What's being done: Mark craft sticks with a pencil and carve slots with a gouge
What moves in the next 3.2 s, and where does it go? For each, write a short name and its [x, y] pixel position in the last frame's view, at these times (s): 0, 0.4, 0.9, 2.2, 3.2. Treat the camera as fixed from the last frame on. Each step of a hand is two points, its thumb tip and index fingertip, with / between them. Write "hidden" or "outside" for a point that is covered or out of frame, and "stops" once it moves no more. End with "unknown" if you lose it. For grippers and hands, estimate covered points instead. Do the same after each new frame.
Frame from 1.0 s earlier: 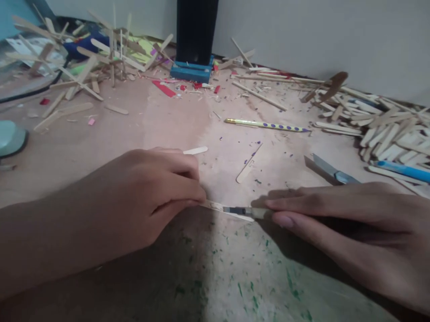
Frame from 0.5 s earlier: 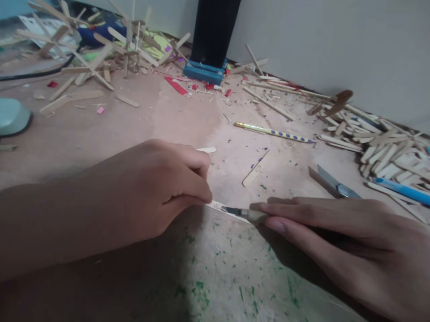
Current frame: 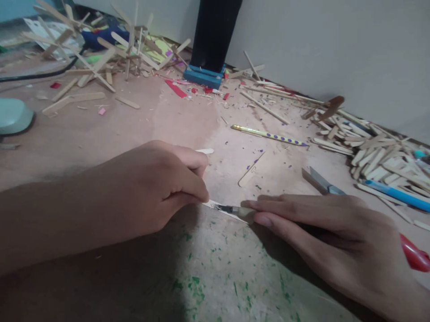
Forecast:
wide pencil-marked craft stick: [216, 207] [218, 209] [217, 209] [216, 207] [216, 194]
left hand: [201, 190]/[191, 213] [197, 187]/[203, 210] [196, 183]/[204, 207] [198, 189]/[206, 203] [214, 204]/[215, 198]
right hand: [257, 214]/[246, 212] [257, 222]/[244, 214] [257, 220]/[241, 219] [251, 218]/[234, 212] [257, 215]/[239, 209]

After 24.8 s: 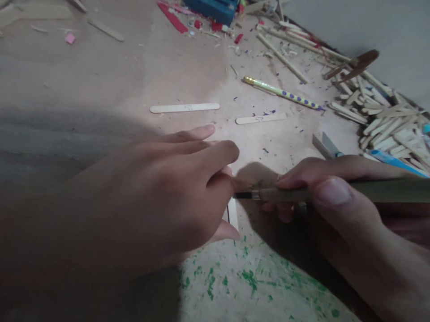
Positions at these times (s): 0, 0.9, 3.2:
wooden-handled carving gouge: [302, 194] [348, 205] [312, 188]
wide pencil-marked craft stick: [232, 204] [231, 204] [264, 160]
left hand: [234, 226]/[222, 181] [235, 219]/[222, 188] [252, 180]/[238, 196]
right hand: [306, 176]/[286, 182] [283, 185]/[288, 193] [302, 180]/[262, 178]

